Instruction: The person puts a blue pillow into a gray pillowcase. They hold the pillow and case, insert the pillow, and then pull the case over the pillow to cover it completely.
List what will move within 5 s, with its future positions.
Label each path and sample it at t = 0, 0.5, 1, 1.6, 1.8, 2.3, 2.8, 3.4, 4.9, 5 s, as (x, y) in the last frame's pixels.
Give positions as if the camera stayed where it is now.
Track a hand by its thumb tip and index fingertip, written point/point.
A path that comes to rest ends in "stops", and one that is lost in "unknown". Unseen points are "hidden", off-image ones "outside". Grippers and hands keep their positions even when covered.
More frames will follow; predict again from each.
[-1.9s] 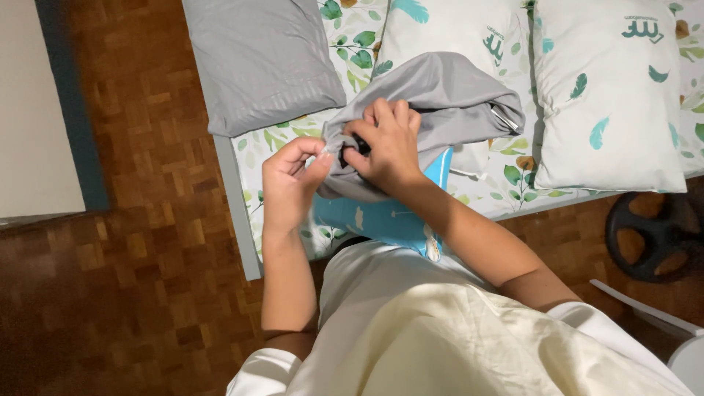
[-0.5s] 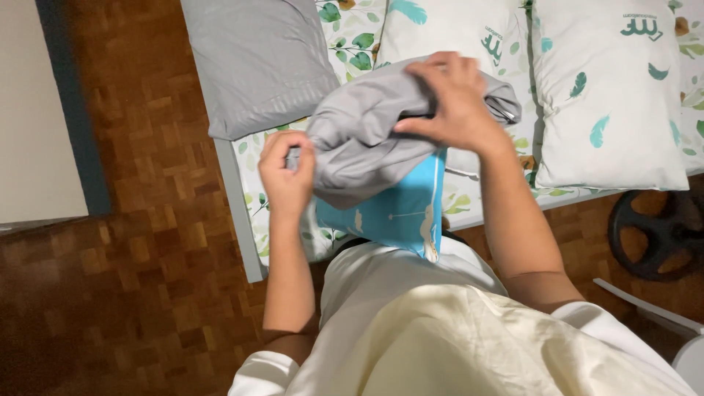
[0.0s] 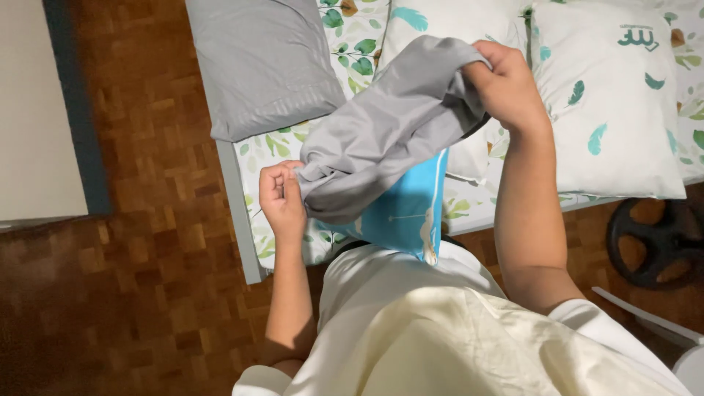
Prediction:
gray pillowcase: (385, 126) (330, 184) (311, 178) (320, 177) (324, 158) (334, 150) (324, 129) (281, 111) (322, 140) (324, 143)
left hand: (292, 177)/(291, 175) (312, 167)/(293, 161) (265, 189)/(272, 194) (275, 162)/(278, 161) (250, 168)/(251, 164) (323, 148)/(305, 129) (286, 107)/(285, 129) (229, 91)/(239, 98) (307, 146)/(272, 113) (309, 152)/(286, 117)
right hand: (466, 66)/(457, 69) (301, 134)/(295, 127) (297, 112)/(295, 103) (321, 118)/(320, 123) (355, 79)/(351, 92) (344, 99)/(348, 116) (361, 64)/(364, 57) (327, 90)/(348, 100) (337, 103)/(333, 113) (336, 108)/(337, 118)

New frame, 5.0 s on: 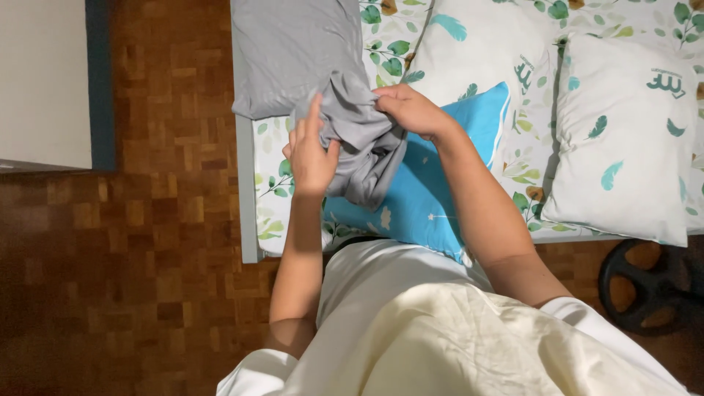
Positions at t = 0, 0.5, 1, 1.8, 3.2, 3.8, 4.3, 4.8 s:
gray pillowcase: (357, 137) (365, 146) (337, 145) (307, 163) (404, 133) (381, 132) (372, 150) (387, 106)
left hand: (337, 144)/(322, 105) (356, 159)/(347, 165) (319, 126)/(316, 146) (275, 145)/(274, 129) (398, 140)/(386, 105) (335, 89)/(346, 85) (354, 84)/(365, 96) (395, 120)/(378, 106)
right hand: (379, 104)/(379, 114) (383, 107)/(379, 113) (351, 146)/(373, 107) (365, 172)/(364, 174) (415, 110)/(418, 100) (455, 105)/(450, 95) (395, 122)/(400, 103) (414, 96)/(399, 74)

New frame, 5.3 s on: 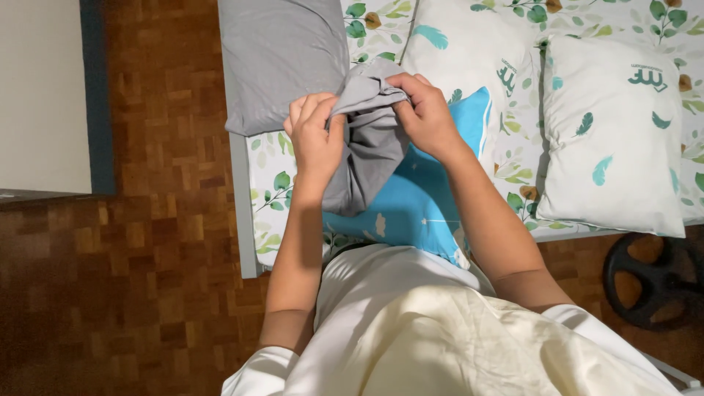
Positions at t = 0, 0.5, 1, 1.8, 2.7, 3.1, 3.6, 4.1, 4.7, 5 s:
gray pillowcase: (366, 134) (368, 127) (361, 130) (378, 135) (354, 142) (384, 128) (401, 120) (427, 120) (392, 121) (371, 116)
left hand: (346, 112)/(348, 107) (335, 109)/(334, 99) (338, 99)/(345, 98) (359, 122)/(351, 112) (371, 97)/(360, 87) (336, 136)/(329, 116) (313, 130)/(316, 117) (360, 144)/(357, 121) (310, 148)/(313, 132) (289, 141)/(287, 129)
right hand: (397, 100)/(382, 90) (421, 70)/(417, 55) (359, 126)/(377, 108) (416, 80)/(405, 82) (377, 107)/(380, 84) (434, 66)/(424, 60) (505, 58)/(503, 49) (385, 120)/(377, 103) (425, 94)/(413, 69) (396, 129)/(409, 84)

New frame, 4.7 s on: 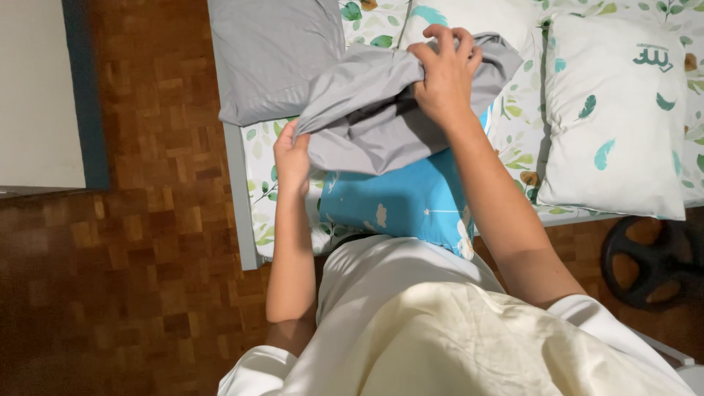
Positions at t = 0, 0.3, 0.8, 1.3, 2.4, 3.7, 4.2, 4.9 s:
gray pillowcase: (391, 108) (369, 103) (296, 144) (302, 147) (394, 122) (388, 107) stops
blue cloud-print pillow: (407, 187) (407, 187) (413, 182) (425, 199) (515, 197) (462, 212) (459, 201) (460, 161)
left hand: (306, 137)/(309, 121) (284, 131)/(282, 118) (283, 139)/(281, 133) (278, 133)/(279, 126) (357, 197)/(341, 177) (342, 166)/(339, 165) (340, 165)/(333, 165) (338, 152)/(340, 153)
right hand: (424, 78)/(412, 52) (396, 115)/(409, 67) (426, 151)/(449, 124) (422, 166)/(448, 153) (549, 213)/(576, 210) (499, 199)/(513, 201) (412, 198)/(431, 178) (416, 191)/(408, 160)

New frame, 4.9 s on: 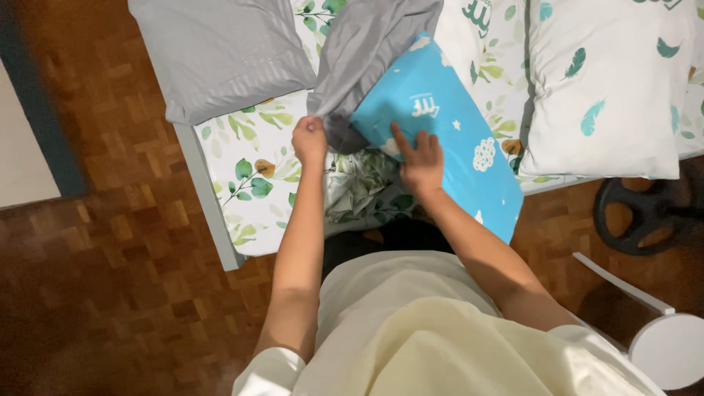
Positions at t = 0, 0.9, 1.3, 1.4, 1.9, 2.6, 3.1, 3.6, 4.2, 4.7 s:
gray pillowcase: (361, 61) (330, 69) (324, 95) (326, 90) (334, 80) (345, 98) (352, 116) (354, 117) (365, 117) (360, 123)
blue cloud-print pillow: (440, 137) (422, 131) (427, 130) (419, 131) (410, 149) (421, 164) (421, 168) (422, 171) (431, 176) (430, 192)
left hand: (316, 121)/(318, 122) (321, 125)/(325, 127) (348, 165)/(349, 163) (341, 165)/(344, 164) (331, 124)/(308, 115) (371, 121)/(377, 117) (384, 159)/(387, 157) (388, 166)/(387, 152) (369, 156)/(356, 133) (384, 162)/(378, 167)
right hand: (403, 158)/(391, 126) (366, 153)/(345, 140) (363, 170)/(361, 161) (368, 178)/(355, 161) (397, 126)/(405, 83) (398, 125)/(397, 103) (405, 105)/(403, 74) (415, 114)/(410, 109) (421, 144)/(425, 125) (403, 112)/(401, 105)

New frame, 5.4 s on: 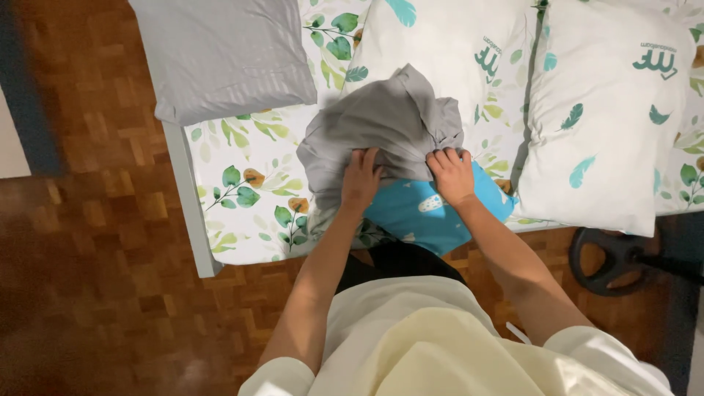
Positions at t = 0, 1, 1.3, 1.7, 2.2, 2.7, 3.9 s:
gray pillowcase: (380, 132) (380, 141) (374, 139) (374, 136) (388, 137) (381, 142) (411, 140)
left hand: (380, 167)/(374, 149) (410, 187)/(406, 190) (405, 175)/(405, 180) (405, 164)/(401, 164) (377, 130)/(375, 126) (381, 171)/(386, 167) (387, 163)/(372, 159)
right hand: (431, 161)/(427, 157) (448, 148)/(445, 146) (421, 112)/(443, 98) (441, 99)/(446, 97) (448, 107)/(456, 101) (406, 95)/(414, 95) (474, 91)/(481, 100)

